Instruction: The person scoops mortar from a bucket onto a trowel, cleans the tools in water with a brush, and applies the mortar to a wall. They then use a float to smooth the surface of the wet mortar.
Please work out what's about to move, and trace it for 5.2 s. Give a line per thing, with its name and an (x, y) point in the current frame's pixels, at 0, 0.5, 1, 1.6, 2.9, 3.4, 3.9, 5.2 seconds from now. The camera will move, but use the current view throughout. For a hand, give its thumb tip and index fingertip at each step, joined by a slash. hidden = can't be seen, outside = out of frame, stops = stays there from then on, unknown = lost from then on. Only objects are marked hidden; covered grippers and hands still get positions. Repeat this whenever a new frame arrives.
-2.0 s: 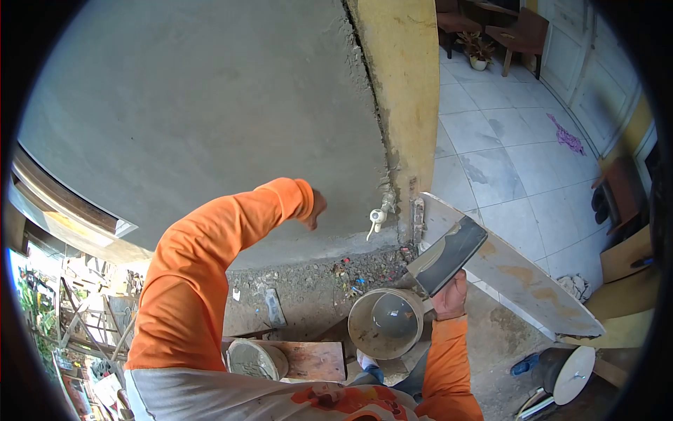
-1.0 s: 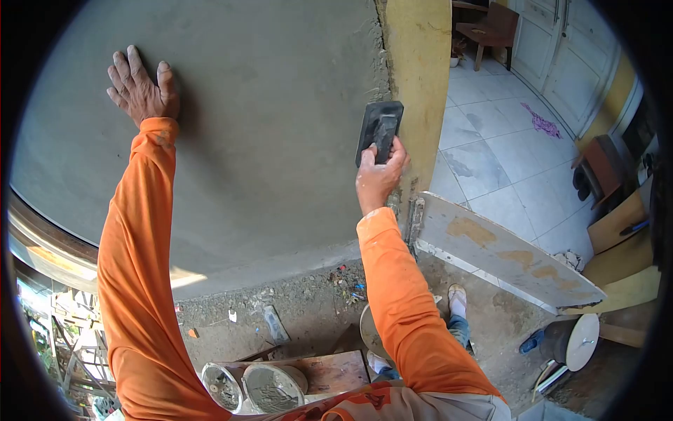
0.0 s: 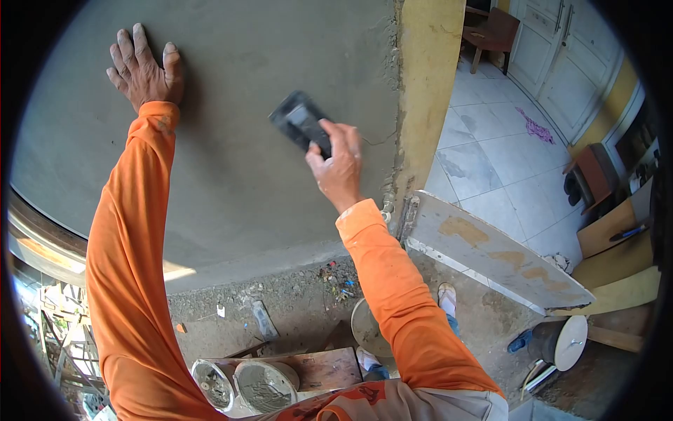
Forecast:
black rectangular plastering float: (304, 125) (302, 163) (377, 148) (401, 101) (377, 142) outside (337, 62) outside
right hand: (328, 140)/(343, 119) (318, 175)/(329, 158) (376, 147)/(375, 147) (390, 110)/(413, 102) (377, 141)/(376, 144) outside (337, 80)/(361, 57) (348, 16)/outside

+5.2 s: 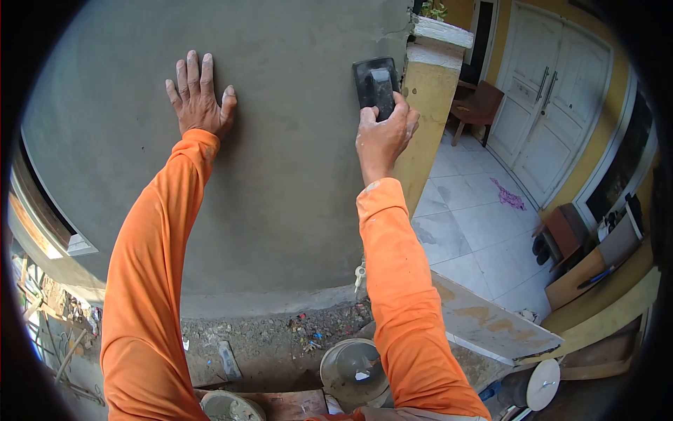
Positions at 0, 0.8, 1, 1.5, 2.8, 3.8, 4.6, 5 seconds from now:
black rectangular plastering float: (377, 91) (302, 141) (366, 183) (313, 7) (355, 28) outside (379, 33) (388, 21)
right hand: (369, 109)/(390, 94) (317, 153)/(332, 137) (366, 176)/(371, 180) (332, 9)/(340, 12) (369, 46)/(373, 23) (403, 15)/outside (379, 39)/(395, 21) (379, 31)/(401, 22)

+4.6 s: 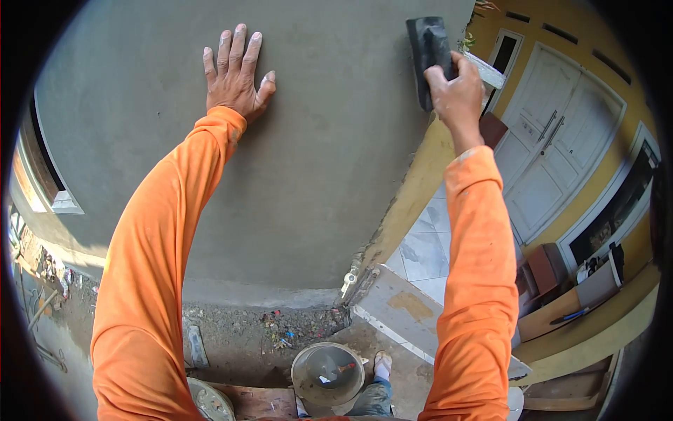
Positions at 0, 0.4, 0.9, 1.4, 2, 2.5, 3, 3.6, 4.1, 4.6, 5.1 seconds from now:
black rectangular plastering float: (431, 60) (442, 51) (446, 44) (419, 57) (347, 238) (423, 147) (402, 107) (420, 80) (383, 90) (443, 22) (370, 205)
right hand: (431, 66)/(447, 53) (434, 59)/(452, 55) (441, 48)/(456, 46) (431, 73)/(438, 51) (363, 241)/(359, 224) (418, 157)/(435, 149) (394, 121)/(418, 111) (402, 93)/(426, 84) (384, 114)/(403, 95) (461, 36)/(462, 16) (382, 207)/(381, 189)

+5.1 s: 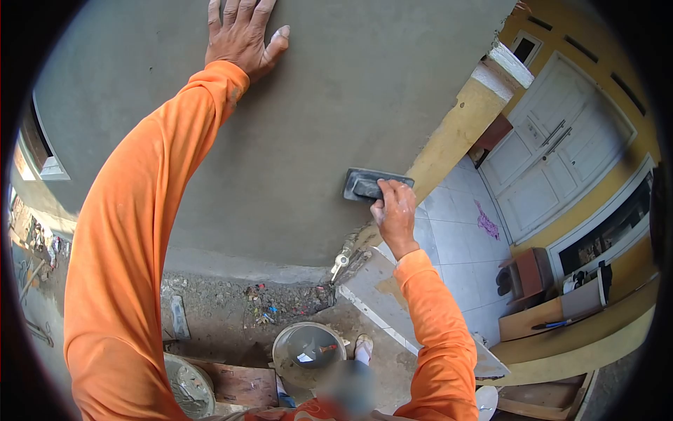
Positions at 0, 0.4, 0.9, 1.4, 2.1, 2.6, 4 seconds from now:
black rectangular plastering float: (376, 186) (465, 45) (504, 35) (387, 154) (422, 106) (378, 168) (449, 20)
right hand: (389, 190)/(390, 171) (476, 62)/(486, 43) (495, 41)/(507, 24) (402, 160)/(407, 140) (430, 127)/(442, 104) (382, 177)/(399, 160) (440, 28)/(469, 19)

